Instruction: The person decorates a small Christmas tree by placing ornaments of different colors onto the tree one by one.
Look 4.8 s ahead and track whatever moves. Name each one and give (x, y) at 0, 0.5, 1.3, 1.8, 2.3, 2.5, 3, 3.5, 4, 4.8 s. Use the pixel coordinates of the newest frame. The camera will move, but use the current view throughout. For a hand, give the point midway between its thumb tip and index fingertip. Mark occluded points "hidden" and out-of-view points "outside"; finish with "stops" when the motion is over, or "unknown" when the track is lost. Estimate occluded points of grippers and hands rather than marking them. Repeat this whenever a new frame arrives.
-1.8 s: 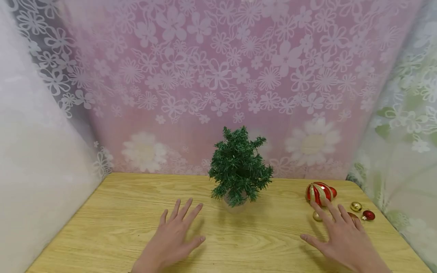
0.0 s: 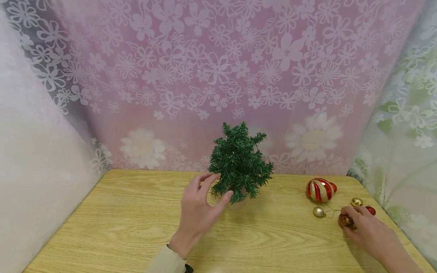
shiny bronze ball ornament: (345, 220) (345, 222) (334, 210) (327, 207) (319, 205) (312, 206) (300, 205) (285, 206) (275, 211) (276, 212)
left hand: (231, 184) (245, 185) (244, 186) (244, 186) (244, 186) (244, 186) (243, 185) (254, 202) (264, 222) (257, 215)
right hand: (345, 222) (345, 222) (334, 212) (327, 206) (321, 206) (315, 208) (303, 207) (288, 209) (275, 212) (278, 211)

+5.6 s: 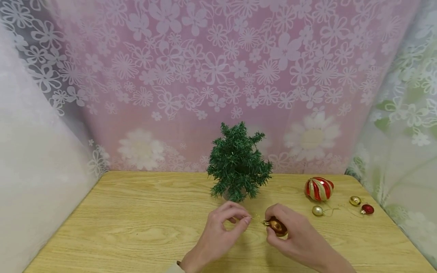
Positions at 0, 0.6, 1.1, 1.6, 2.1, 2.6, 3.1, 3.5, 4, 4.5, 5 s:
shiny bronze ball ornament: (277, 225) (275, 228) (258, 233) (257, 225) (252, 213) (250, 209) (250, 191) (251, 173) (250, 169) (245, 172) (243, 174)
left hand: (256, 219) (257, 220) (254, 218) (253, 208) (250, 199) (246, 191) (247, 170) (248, 149) (248, 145) (242, 147) (231, 146)
right hand: (271, 224) (265, 223) (265, 219) (264, 210) (260, 202) (258, 194) (257, 174) (257, 153) (255, 150) (254, 158) (287, 166)

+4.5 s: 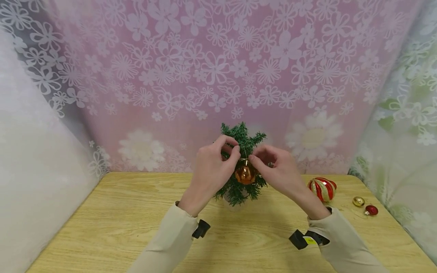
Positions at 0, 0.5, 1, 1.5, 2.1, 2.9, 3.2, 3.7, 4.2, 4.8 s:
shiny bronze ball ornament: (246, 173) (244, 174) (244, 174) (244, 174) (241, 175) (234, 175) (231, 175) (222, 173) (217, 172) (216, 170)
left hand: (243, 147) (231, 147) (231, 147) (229, 148) (228, 149) (226, 147) (224, 146) (222, 142) (220, 141) (219, 139)
right hand: (255, 159) (288, 167) (320, 181) (350, 190) (374, 200) (371, 215) (373, 212) (371, 216) (371, 219) (366, 217)

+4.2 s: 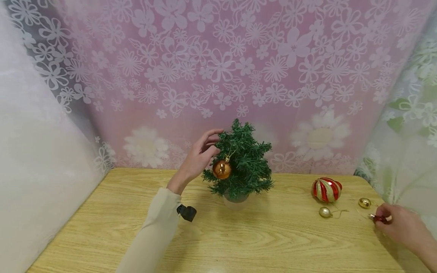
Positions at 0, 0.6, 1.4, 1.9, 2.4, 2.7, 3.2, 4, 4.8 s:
small red ball ornament: (380, 219) (377, 218) (359, 205) (339, 203) (315, 207) (301, 213) (287, 221) (294, 235) (262, 224)
left hand: (225, 139) (224, 137) (219, 169) (233, 194) (249, 205) (257, 208) (270, 212) (265, 215) (260, 203)
right hand: (378, 221) (373, 219) (356, 206) (338, 207) (317, 216) (303, 222) (289, 230) (281, 228) (274, 207)

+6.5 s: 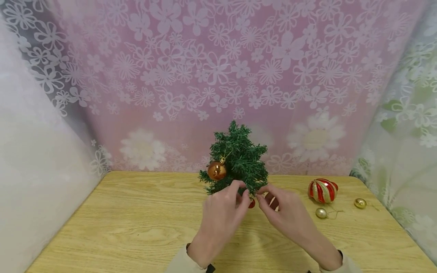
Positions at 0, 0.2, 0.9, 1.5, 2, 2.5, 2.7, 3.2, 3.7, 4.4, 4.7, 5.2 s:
shiny bronze ball ornament: (217, 171) (217, 171) (217, 171) (212, 168) (203, 159) (203, 154) (204, 152) (205, 150) (206, 149) stops
small red ball ornament: (251, 203) (249, 204) (245, 207) (242, 210) (221, 209) (211, 205) (206, 203) (204, 201) (205, 199) (211, 197) stops
left hand: (252, 190) (258, 191) (261, 199) (250, 201) (232, 200) (223, 194) (220, 192) (218, 189) (221, 186) (222, 184) (225, 193) (232, 199)
right hand: (262, 197) (278, 197) (334, 195) (349, 200) (345, 205) (326, 214) (323, 214) (322, 213) (321, 216) (325, 217) (324, 215) (321, 211)

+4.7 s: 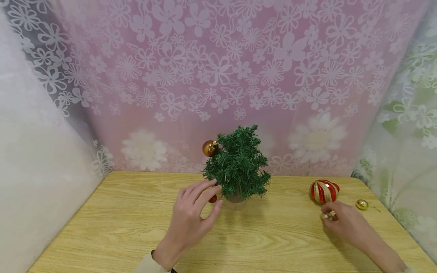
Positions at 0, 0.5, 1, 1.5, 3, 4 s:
small pale gold ball ornament: (325, 217) (323, 210) (314, 205) (305, 203) (278, 221) (278, 227)
left hand: (226, 193) (234, 199) (238, 203) (242, 207) (260, 223) (261, 228)
right hand: (325, 216) (322, 212) (316, 210) (309, 209) (284, 224) (281, 229)

